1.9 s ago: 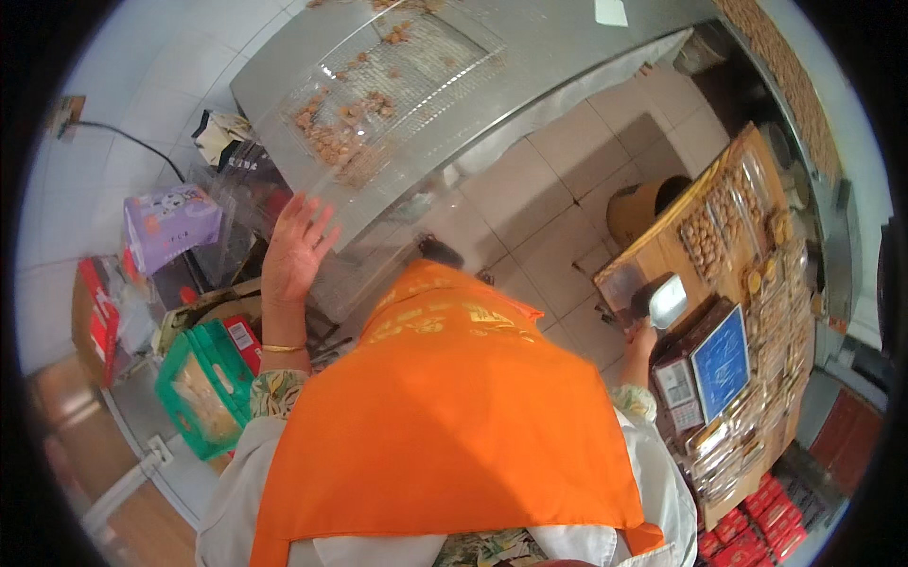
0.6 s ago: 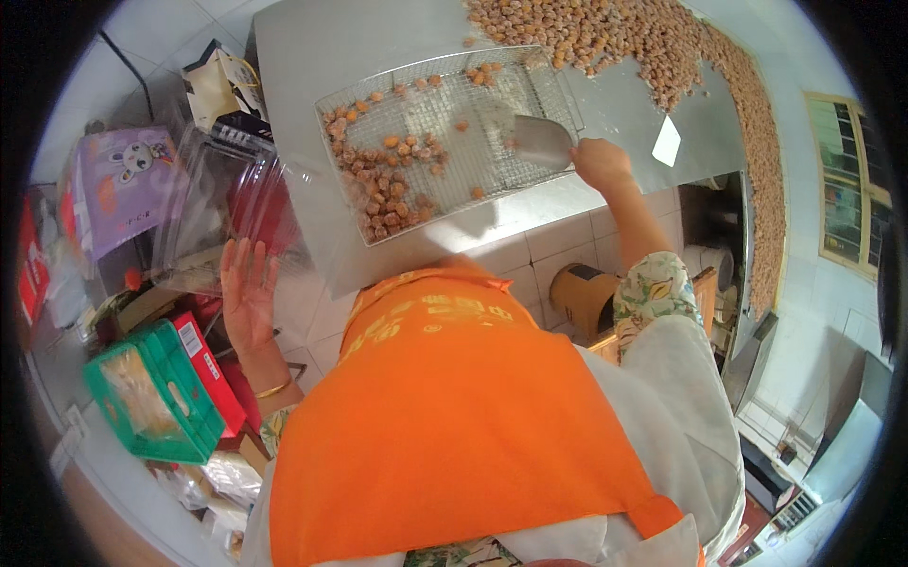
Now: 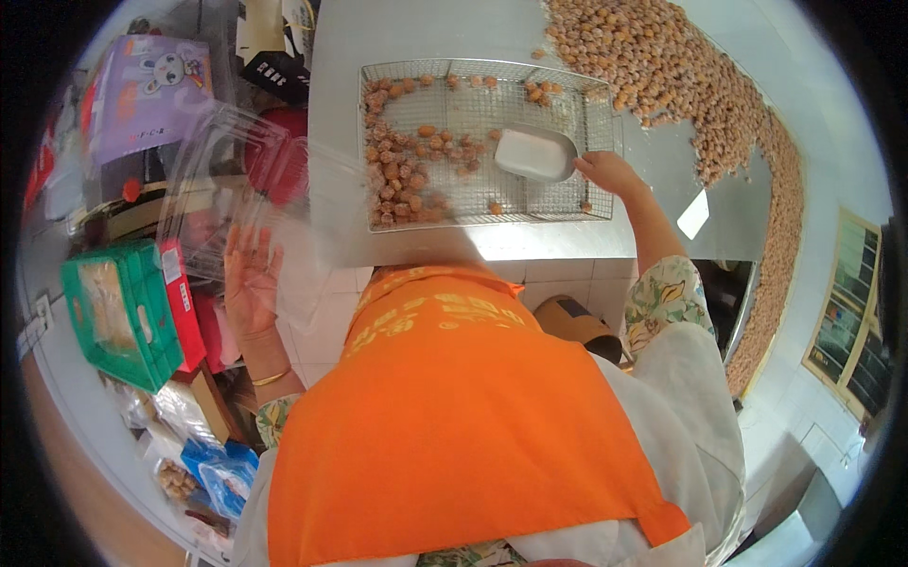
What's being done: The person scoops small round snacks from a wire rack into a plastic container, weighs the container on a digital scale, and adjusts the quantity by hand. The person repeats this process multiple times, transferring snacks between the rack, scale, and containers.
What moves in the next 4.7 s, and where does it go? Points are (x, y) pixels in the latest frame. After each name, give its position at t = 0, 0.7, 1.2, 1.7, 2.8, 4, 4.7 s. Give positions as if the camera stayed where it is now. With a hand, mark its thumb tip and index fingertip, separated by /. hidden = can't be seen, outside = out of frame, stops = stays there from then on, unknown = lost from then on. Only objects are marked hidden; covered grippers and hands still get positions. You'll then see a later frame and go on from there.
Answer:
metal scoop: (535, 155) (436, 151) (432, 153) (421, 153) (508, 114) (522, 164) (470, 190)
clear plastic clamshell container: (255, 224) (251, 221) (377, 191) (401, 197) (358, 175) (339, 202) (357, 188)
left hand: (233, 256)/(235, 227) (246, 265)/(246, 239) (322, 190)/(331, 172) (321, 192)/(332, 175) (280, 189)/(298, 169) (268, 196)/(292, 164) (288, 183)/(309, 151)
right hand: (574, 163)/(583, 172) (479, 147)/(491, 148) (473, 153)/(482, 156) (463, 149)/(470, 151) (564, 119)/(574, 129) (571, 158)/(586, 161) (510, 181)/(520, 179)

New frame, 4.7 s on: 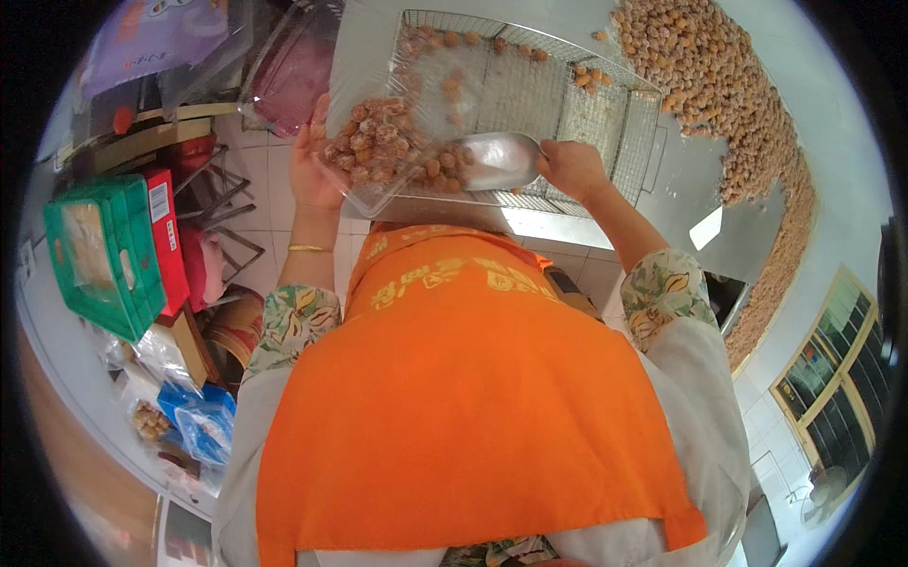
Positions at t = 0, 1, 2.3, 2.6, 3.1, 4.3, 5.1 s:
metal scoop: (497, 160) (465, 152) (575, 154) (605, 165) (672, 223) (522, 476) (505, 414)
clear plastic clamshell container: (380, 142) (373, 135) (411, 158) (435, 155) (480, 201) (529, 451) (532, 452)
left hand: (304, 127)/(332, 94) (295, 127)/(324, 97) (337, 126)/(373, 99) (354, 116)/(401, 95) (418, 125)/(465, 126) (557, 441)/(554, 439) (476, 351)/(488, 341)
right hand: (541, 160)/(551, 160) (511, 154)/(513, 160) (651, 168)/(670, 182) (692, 199)/(709, 214) (601, 264)/(606, 253) (509, 463)/(510, 458) (477, 431)/(474, 424)

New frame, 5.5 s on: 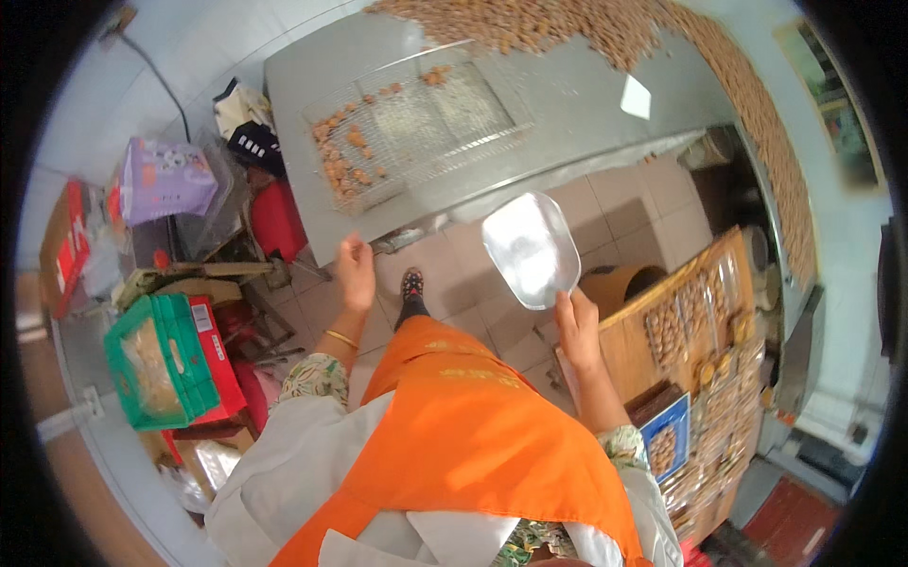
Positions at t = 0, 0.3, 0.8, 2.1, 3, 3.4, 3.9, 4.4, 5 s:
metal scoop: (532, 251) (451, 143) (446, 149) (385, 104) (560, 220) (626, 414) (640, 465) (647, 490) (676, 381)
rectangular wire basket: (414, 128) (414, 128) (408, 125) (420, 83) (432, 111) stops
left hand: (365, 246)/(359, 239) (336, 195)/(326, 197) (339, 176)/(330, 182) (322, 140)/(316, 136) (329, 150)/(315, 147) (350, 137)/(334, 114) (444, 200)/(438, 168) (466, 212)/(460, 180) (450, 231)/(452, 207)
right hand: (562, 292)/(558, 305) (498, 156)/(514, 167) (474, 128)/(487, 130) (422, 105)/(432, 118) (566, 263)/(555, 276) (597, 445)/(588, 443) (632, 485)/(618, 493) (645, 511)/(639, 518) (669, 414)/(656, 420)

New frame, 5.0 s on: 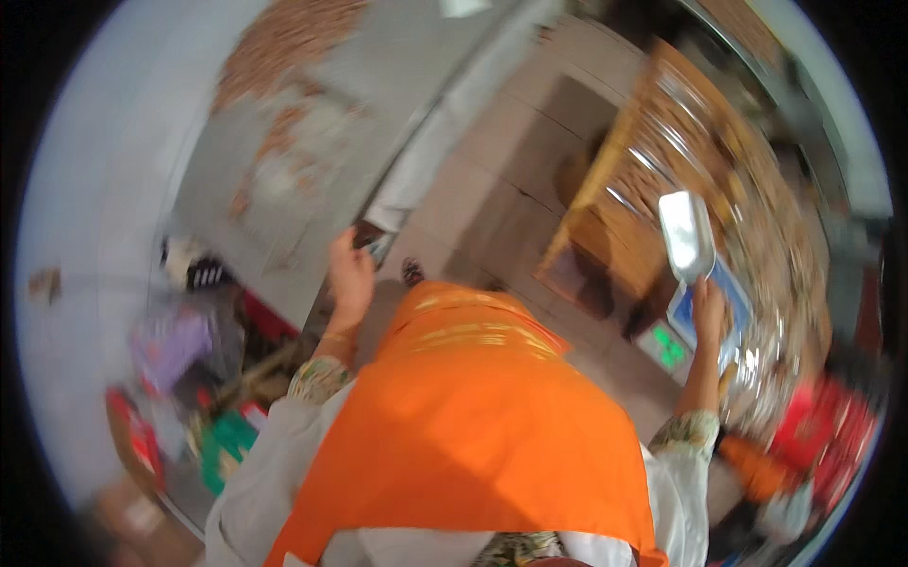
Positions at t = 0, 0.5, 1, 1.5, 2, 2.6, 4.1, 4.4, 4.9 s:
metal scoop: (687, 235) (341, 119) (336, 105) (353, 108) (325, 122) (247, 192) (531, 274) (643, 341) (697, 345)
rectangular wire basket: (301, 156) (301, 156) (302, 174) (301, 177) (300, 181) (272, 176) (287, 162) stops
left hand: (362, 252)/(351, 232) (252, 255)/(236, 261) (246, 238)/(241, 240) (241, 239)/(240, 236) (237, 240)/(235, 238) (208, 220)/(200, 214) (427, 215)/(435, 187) (605, 299)/(624, 279) (707, 326)/(727, 314)
right hand: (698, 275)/(690, 288) (374, 113)/(394, 119) (354, 98)/(373, 100) (381, 107)/(387, 108) (338, 105)/(355, 104) (258, 162)/(273, 161) (559, 319)/(558, 317) (646, 388)/(635, 388) (697, 382)/(685, 387)

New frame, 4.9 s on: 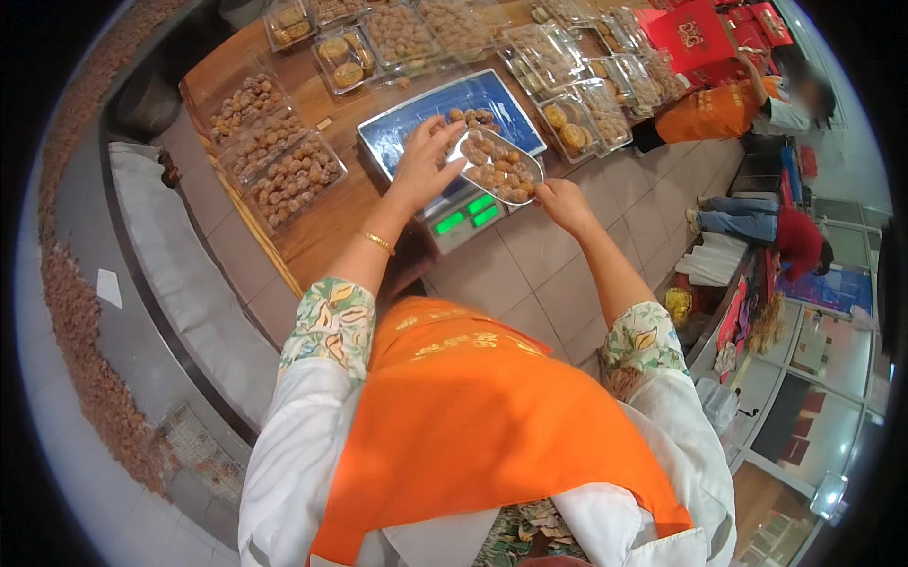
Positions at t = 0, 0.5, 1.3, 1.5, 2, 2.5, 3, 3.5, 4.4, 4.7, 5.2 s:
metal scoop: (497, 166) (507, 154) (538, 166) (545, 170) (532, 172) stops
clear plastic clamshell container: (454, 136) (454, 136) (440, 145) (439, 146) (455, 137) stops
left hand: (462, 162)/(463, 125) (461, 139)/(469, 117) (407, 82)/(397, 76) (405, 82)/(395, 77) (424, 171)/(424, 158) (411, 137)/(409, 128) (455, 130)/(456, 112) (454, 133)/(457, 122) (464, 169)/(472, 144) (466, 169)/(476, 156) (450, 130)/(449, 118)
right hand: (538, 188)/(539, 201) (550, 166)/(553, 181) (579, 185)/(576, 195) (586, 190)/(582, 201) (576, 189)/(573, 200) (575, 189)/(573, 202) (578, 197)/(575, 208) (578, 200)/(575, 211) (579, 194)/(576, 206) stops

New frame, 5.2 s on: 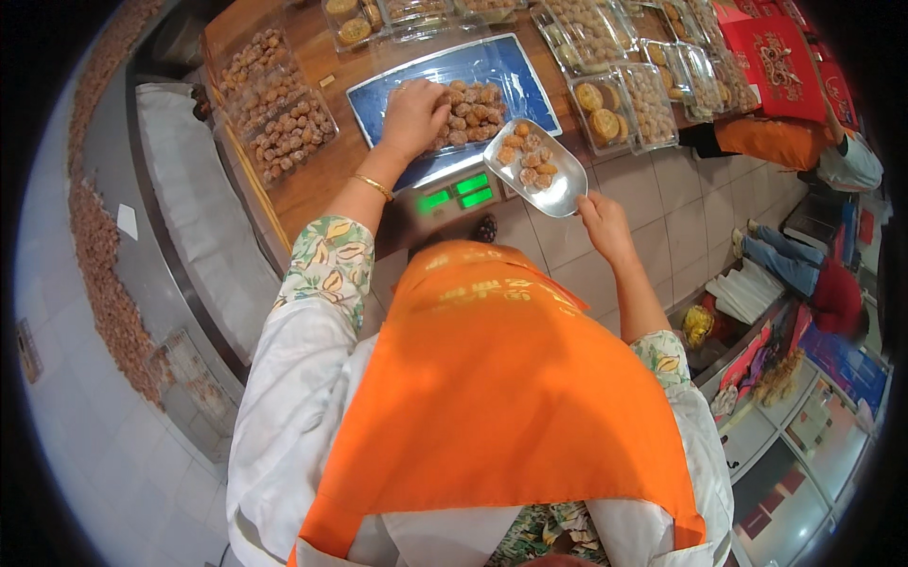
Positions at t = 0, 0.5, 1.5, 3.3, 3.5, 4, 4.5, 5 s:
metal scoop: (536, 167) (546, 163) (555, 172) (499, 134) (501, 132) (547, 146) (560, 153) (545, 158)
left hand: (446, 106)/(447, 93) (376, 134)/(358, 111) (419, 113)/(415, 99) (465, 124)/(467, 103) (442, 114)/(455, 91) (398, 113)/(396, 96) (429, 125)/(435, 104) (420, 147)/(424, 134)
right hand: (581, 198)/(579, 208) (589, 194)/(584, 205) (596, 207)/(591, 219) (542, 154)/(549, 165) (550, 152)/(556, 164) (588, 180)/(585, 196) (598, 191)/(593, 206) (587, 192)/(584, 208)

